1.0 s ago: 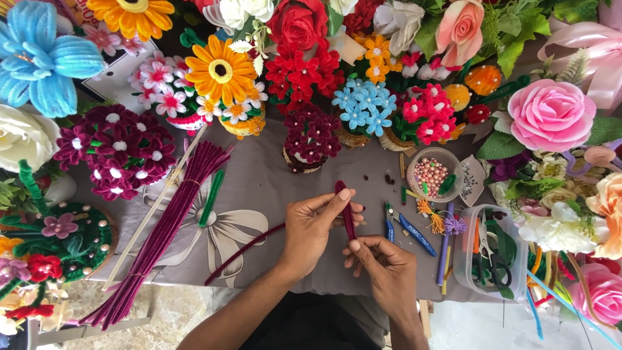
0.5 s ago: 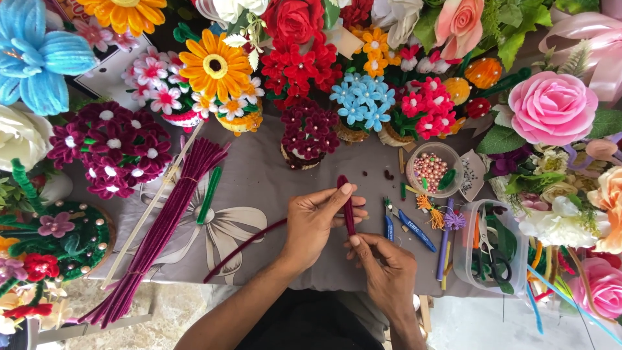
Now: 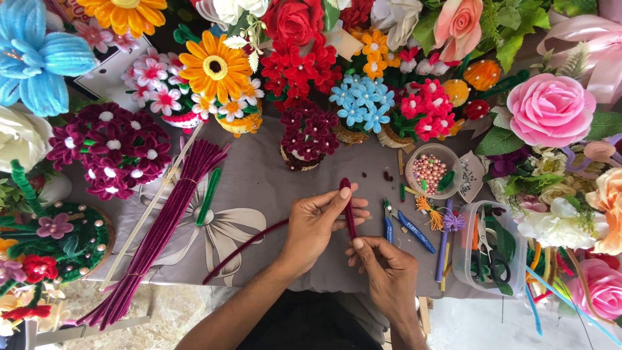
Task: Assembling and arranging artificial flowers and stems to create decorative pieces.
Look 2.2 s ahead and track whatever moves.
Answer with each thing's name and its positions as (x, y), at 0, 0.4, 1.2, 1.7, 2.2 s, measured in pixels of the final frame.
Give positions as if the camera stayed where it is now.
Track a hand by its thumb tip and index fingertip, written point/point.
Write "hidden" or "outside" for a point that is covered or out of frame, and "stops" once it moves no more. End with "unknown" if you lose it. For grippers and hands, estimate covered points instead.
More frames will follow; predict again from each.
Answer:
folded burgundy pipe cleaner: (349, 212) (352, 212) (353, 212) (350, 215) (353, 227)
left hand: (347, 194)/(360, 186) (346, 196)/(364, 188) (356, 199)/(364, 199) (359, 206)/(365, 204) (366, 222)/(371, 212)
right hand: (356, 242)/(349, 247) (360, 241)/(350, 250) (363, 238)/(348, 253) (376, 227)/(371, 216) (363, 211)/(363, 205)

